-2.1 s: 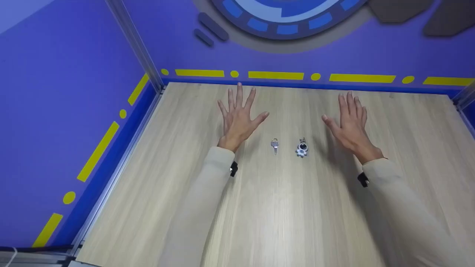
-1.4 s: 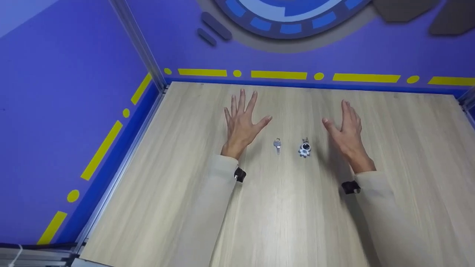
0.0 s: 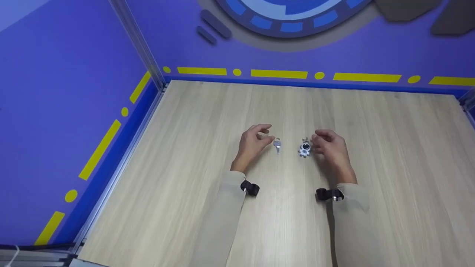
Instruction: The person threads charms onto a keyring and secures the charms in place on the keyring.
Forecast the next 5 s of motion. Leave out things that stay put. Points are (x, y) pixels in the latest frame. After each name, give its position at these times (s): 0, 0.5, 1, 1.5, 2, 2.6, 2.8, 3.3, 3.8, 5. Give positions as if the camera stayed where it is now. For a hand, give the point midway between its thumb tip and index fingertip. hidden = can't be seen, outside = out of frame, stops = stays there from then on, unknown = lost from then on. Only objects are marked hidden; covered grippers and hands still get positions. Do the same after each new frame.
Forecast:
silver key with small ring: (278, 145) (278, 145) (278, 145) (277, 148) (278, 149) (279, 150) (280, 149) (281, 145) (291, 144) (297, 144)
left hand: (274, 135) (276, 139) (280, 142) (279, 145) (278, 147) (279, 148) (280, 147) (283, 145) (291, 142) (296, 142)
right hand: (317, 137) (311, 144) (309, 148) (311, 151) (311, 150) (311, 147) (313, 147) (309, 143) (307, 139) (304, 141)

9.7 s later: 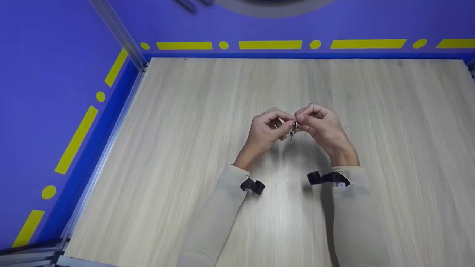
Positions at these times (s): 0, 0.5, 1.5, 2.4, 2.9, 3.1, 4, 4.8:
silver key with small ring: (292, 132) (292, 131) (293, 126) (290, 122) hidden hidden (290, 127) hidden
left hand: (295, 125) (294, 124) (288, 119) (288, 123) (289, 123) (288, 123) (287, 123) (292, 120)

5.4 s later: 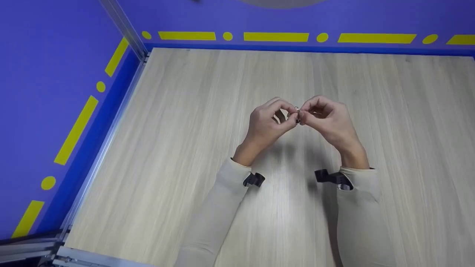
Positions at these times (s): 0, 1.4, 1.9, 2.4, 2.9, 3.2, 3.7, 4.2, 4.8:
white astronaut charm with clasp: (298, 119) (298, 127) (299, 125) (297, 128) (298, 129) (298, 123) stops

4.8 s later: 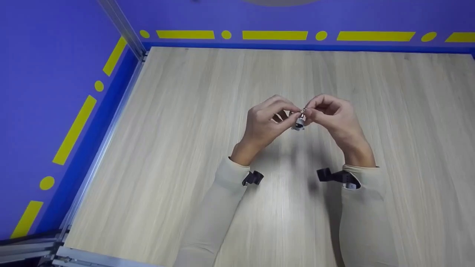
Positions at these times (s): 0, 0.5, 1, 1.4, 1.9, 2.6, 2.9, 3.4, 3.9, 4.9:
silver key with small ring: (294, 122) (295, 121) (294, 121) (293, 121) (290, 119) (288, 118) (284, 116) (278, 111) (281, 114) (286, 119)
white astronaut charm with clasp: (299, 124) (299, 124) (299, 124) (299, 123) (299, 127) (293, 129) (288, 123) (302, 114) stops
left hand: (300, 115) (299, 114) (297, 115) (300, 113) (296, 110) (294, 108) (290, 105) (282, 106) (281, 114) (291, 124)
right hand: (308, 115) (307, 115) (307, 114) (308, 114) (304, 115) (289, 127) (292, 125) (305, 113) stops

